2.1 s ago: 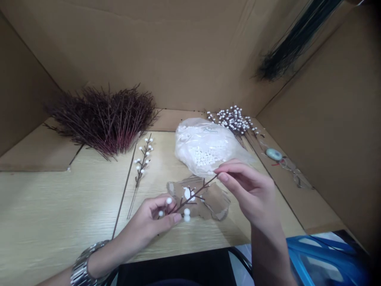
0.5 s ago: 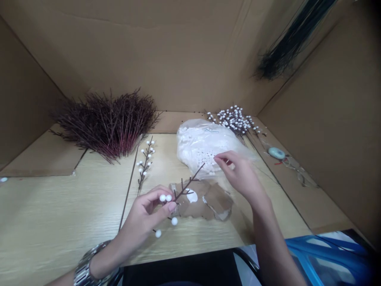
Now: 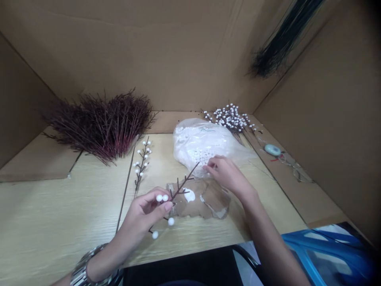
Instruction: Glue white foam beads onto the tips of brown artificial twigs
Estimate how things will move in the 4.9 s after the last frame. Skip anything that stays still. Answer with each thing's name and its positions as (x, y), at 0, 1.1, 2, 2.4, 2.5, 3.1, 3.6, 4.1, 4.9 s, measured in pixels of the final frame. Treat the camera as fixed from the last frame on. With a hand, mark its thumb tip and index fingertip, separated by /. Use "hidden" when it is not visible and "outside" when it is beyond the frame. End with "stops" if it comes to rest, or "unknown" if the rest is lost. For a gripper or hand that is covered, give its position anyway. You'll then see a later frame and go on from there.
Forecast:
right hand: (206, 165)/(208, 170) (216, 163)/(215, 158) (179, 206)/(177, 201) (178, 209)/(177, 204) (178, 210)/(177, 204) (180, 210)/(181, 202) stops

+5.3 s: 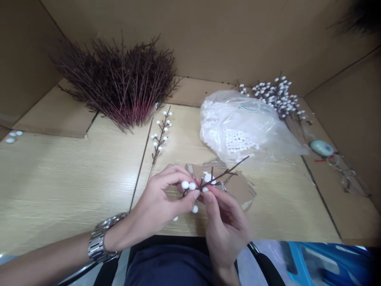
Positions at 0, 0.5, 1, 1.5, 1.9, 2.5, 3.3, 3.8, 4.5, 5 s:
brown twig with white beads: (192, 194) (193, 192) (192, 193) (191, 192) (191, 196) (194, 201) (189, 197) (195, 216) (264, 245) (202, 216)
white foam bead: (205, 190) (207, 189) (201, 191) (197, 185) (199, 189) (203, 199) (197, 190) (194, 209) (285, 250) (208, 208)
left hand: (198, 192)/(200, 193) (199, 190)/(198, 190) (206, 191)/(201, 195) (203, 187)/(198, 193) (205, 190)/(198, 197) (208, 200)/(202, 199) (201, 194)/(196, 196) (196, 214)/(194, 217) (204, 205)/(214, 182) (209, 198)/(201, 195)
right hand: (202, 195)/(207, 189) (205, 195)/(207, 187) (263, 147)/(257, 148) (254, 172)/(258, 164) (256, 149)/(250, 156) (244, 137)/(242, 142) (248, 134)/(245, 142) (262, 183)/(247, 171) (269, 171)/(267, 180) (239, 162)/(237, 170)

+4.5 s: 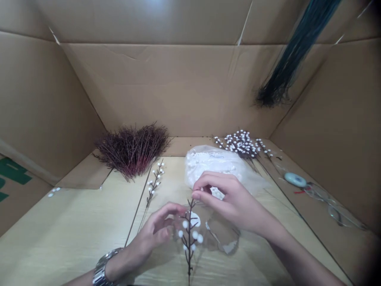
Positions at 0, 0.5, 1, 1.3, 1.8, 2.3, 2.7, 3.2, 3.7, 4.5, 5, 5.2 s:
brown twig with white beads: (189, 236) (170, 235) (168, 230) (169, 230) (167, 227) (168, 228) (168, 228) (168, 227) (168, 227) (168, 230) stops
white foam bead: (200, 238) (180, 235) (177, 230) stops
white foam bead: hidden hidden (197, 193) (186, 212) (180, 215) stops
left hand: (170, 224)/(186, 213) (180, 225)/(177, 225) (178, 217)/(175, 223) (178, 218)/(174, 224) (178, 217)/(172, 223) (177, 218)/(173, 224) (178, 218)/(172, 223) (177, 218)/(172, 223) (177, 217)/(172, 223) (178, 217)/(175, 222) stops
right hand: (192, 194)/(194, 200) (185, 192)/(187, 198) (195, 196)/(192, 190) (186, 215)/(182, 210) (182, 217)/(178, 211) (181, 220)/(177, 212) (181, 221)/(177, 213) (181, 220)/(176, 213) (190, 221)/(186, 205) (236, 189)/(236, 192) (238, 197)/(235, 193) (237, 197)/(232, 197)

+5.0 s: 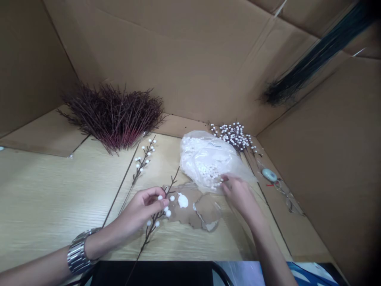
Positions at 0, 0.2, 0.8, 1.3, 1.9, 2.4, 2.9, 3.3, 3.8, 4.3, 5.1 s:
brown twig with white beads: (158, 212) (158, 212) (161, 219) (175, 221) (173, 222) (165, 216) (165, 216) (163, 216) (162, 216) (162, 215) (161, 212)
white foam bead: (168, 213) (168, 213) (170, 223) hidden hidden hidden hidden hidden hidden hidden hidden
white foam bead: (172, 198) (172, 198) (176, 207) (181, 219) (177, 220) (169, 213) (168, 217) (167, 216) (167, 216) (166, 215) (166, 213)
white foam bead: hidden hidden (200, 178) (200, 180) (186, 177) (183, 171) (183, 197) (179, 198) (179, 201) (177, 200) (176, 199)
left hand: (170, 199)/(166, 203) (170, 199)/(166, 204) (175, 208)/(168, 211) (172, 210)/(181, 199) (174, 214)/(172, 210) (171, 202)/(168, 206) (169, 207)/(171, 203) (169, 206)/(173, 200) (170, 206)/(172, 203) (169, 204)/(170, 204) (170, 202)/(168, 205)
right hand: (224, 183)/(221, 180) (223, 184)/(218, 183) (197, 183)/(193, 178) (190, 185)/(191, 190) (175, 181)/(177, 186) (180, 173)/(175, 172) (184, 197)/(182, 192) (180, 200)/(179, 194) (180, 201)/(177, 196) (178, 201)/(175, 196) (176, 201)/(173, 195)

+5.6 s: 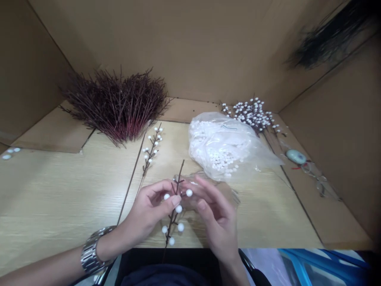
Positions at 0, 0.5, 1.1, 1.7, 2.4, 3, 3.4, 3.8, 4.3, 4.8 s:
white foam bead: (179, 209) (179, 207) (173, 196) (177, 201) (178, 201) (181, 213) stops
white foam bead: (189, 192) (190, 191) (185, 183) (187, 187) (188, 188) (193, 198) (194, 200) (190, 198) stops
white foam bead: hidden hidden hidden hidden hidden (210, 195) (202, 195) (197, 194) (198, 196) (192, 193)
left hand: (183, 195)/(181, 199) (183, 194)/(182, 196) (179, 185)/(177, 192) (181, 189)/(178, 187) (181, 189)/(180, 189) (187, 198)/(185, 202) (187, 201)/(186, 207) (185, 198)/(184, 203) (184, 198)/(182, 204) (185, 199)/(177, 207)
right hand: (197, 201)/(199, 180) (238, 175)/(234, 177) (236, 167)/(236, 177) (236, 174)/(240, 181) (233, 170)/(231, 172) (207, 198)/(210, 196) (195, 202)/(204, 196) (193, 201)/(197, 199) (193, 204)/(195, 202) (194, 196)/(193, 190)

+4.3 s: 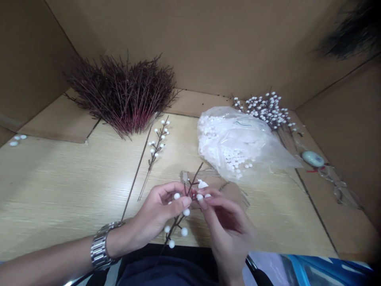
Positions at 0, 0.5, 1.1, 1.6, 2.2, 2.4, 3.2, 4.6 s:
brown twig with white beads: (180, 211) (180, 212) (178, 213) (178, 211) (180, 211) (181, 213) (181, 213) (184, 221)
white foam bead: (186, 212) (187, 213) (187, 214) (186, 212) (188, 212) (189, 215) (188, 214) (188, 221)
white foam bead: (208, 195) (202, 192) (196, 196) (196, 196) (195, 196) (197, 200) (196, 198) (192, 204)
right hand: (202, 204)/(206, 203) (203, 196)/(203, 189) (197, 197)/(193, 192) (197, 197)/(193, 193) (210, 196)/(204, 186) (260, 175)/(253, 172) (251, 161)/(249, 162) (197, 181)/(193, 181)

